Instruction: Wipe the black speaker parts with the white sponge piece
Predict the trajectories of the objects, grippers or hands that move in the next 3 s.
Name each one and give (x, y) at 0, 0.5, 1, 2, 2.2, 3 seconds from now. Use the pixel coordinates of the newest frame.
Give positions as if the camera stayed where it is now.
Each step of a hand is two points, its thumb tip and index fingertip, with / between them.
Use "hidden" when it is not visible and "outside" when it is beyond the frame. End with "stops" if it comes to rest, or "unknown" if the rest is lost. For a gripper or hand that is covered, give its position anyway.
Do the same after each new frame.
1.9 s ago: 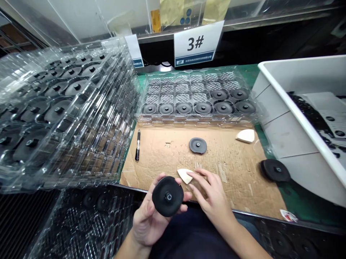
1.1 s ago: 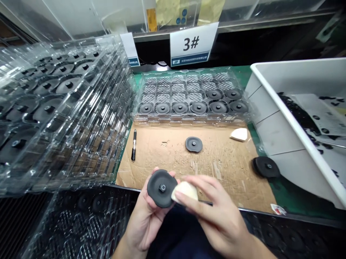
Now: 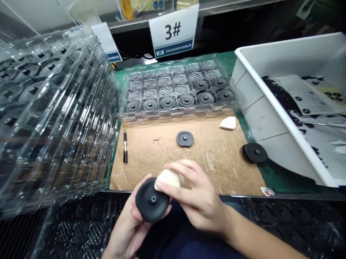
white sponge wedge: (168, 181) (176, 176) (173, 190) (194, 184) (149, 190) (187, 175)
black oval speaker part: (152, 199) (151, 190) (154, 186) (154, 181) (159, 178) (158, 199)
left hand: (138, 208)/(148, 180) (141, 206)/(141, 174) (149, 198)/(143, 172) (145, 189)/(147, 167) (156, 190)/(154, 170) (143, 209)/(153, 177)
right hand: (185, 196)/(163, 192) (185, 202)/(165, 194) (182, 206)/(163, 195) (190, 172)/(184, 174) (167, 192)/(156, 186) (189, 169)/(183, 167)

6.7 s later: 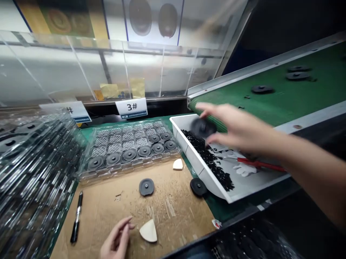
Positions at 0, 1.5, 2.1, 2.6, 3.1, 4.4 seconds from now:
white sponge wedge: (149, 231) (135, 241) outside (140, 244) (132, 224) outside
black oval speaker part: (203, 129) outside outside outside outside outside
left hand: (132, 228)/(133, 219) outside/(97, 242) outside/(120, 243) outside/(138, 240) outside/(136, 236) outside/(119, 244)
right hand: (205, 138)/(200, 109) (133, 238)/(130, 236) outside (146, 258)/outside (145, 225)/(132, 225) outside

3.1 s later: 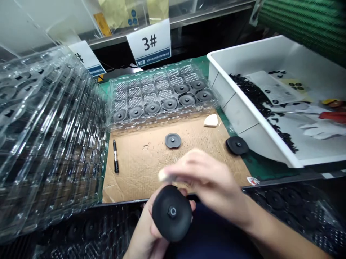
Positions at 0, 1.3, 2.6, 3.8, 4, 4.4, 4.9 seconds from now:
white sponge wedge: (167, 176) (171, 218) hidden hidden (172, 198) (160, 209) (172, 192)
black oval speaker part: (172, 213) (158, 207) (160, 225) (157, 203) (157, 199) (153, 194) (147, 189)
left hand: (166, 224)/(170, 184) (143, 220)/(153, 185) (150, 216)/(159, 203) unknown
right hand: (182, 179)/(166, 177) (175, 219)/(159, 220) (166, 222)/(149, 215) (157, 217)/(141, 207) (178, 208)/(163, 202) (171, 207)/(156, 201) (178, 186)/(171, 183)

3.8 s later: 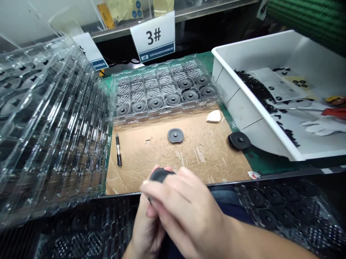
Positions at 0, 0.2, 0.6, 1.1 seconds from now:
white sponge wedge: hidden (179, 185) (168, 195) (176, 183)
black oval speaker part: (164, 191) (163, 187) (158, 183) (153, 178)
right hand: (166, 200)/(150, 192) (186, 194)/(170, 189) (178, 192)/(163, 188) (182, 178)/(174, 175)

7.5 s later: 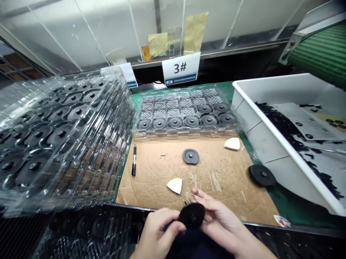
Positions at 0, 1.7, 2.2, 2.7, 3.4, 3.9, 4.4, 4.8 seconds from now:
black oval speaker part: (192, 216) (189, 110) stops
black oval speaker part: hidden hidden (263, 102) (242, 179) (161, 212) (144, 197) (152, 202) (156, 197)
right hand: (194, 193)/(188, 194) (272, 137)/(281, 127) (263, 101)/(265, 98) (259, 171)/(250, 191) (166, 192)/(161, 205) (182, 220)/(169, 204) (173, 221)/(169, 192) (178, 227)/(172, 203)

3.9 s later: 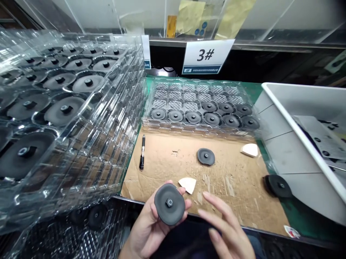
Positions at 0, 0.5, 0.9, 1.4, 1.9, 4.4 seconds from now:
white sponge wedge: (188, 185) (188, 185) (188, 185) (188, 185) (192, 192) (192, 187)
black oval speaker part: (169, 204) (179, 210) (183, 204) (184, 198) (184, 196) hidden
left hand: (155, 203)/(171, 185) (166, 212)/(175, 188) (174, 210)/(176, 184) (174, 199)/(177, 182) (176, 198)/(176, 181) unknown
right hand: (211, 233)/(198, 214) (205, 235)/(207, 203) (210, 242)/(209, 216) (216, 191)/(217, 173) (198, 192)/(190, 187) (225, 207)/(204, 199)

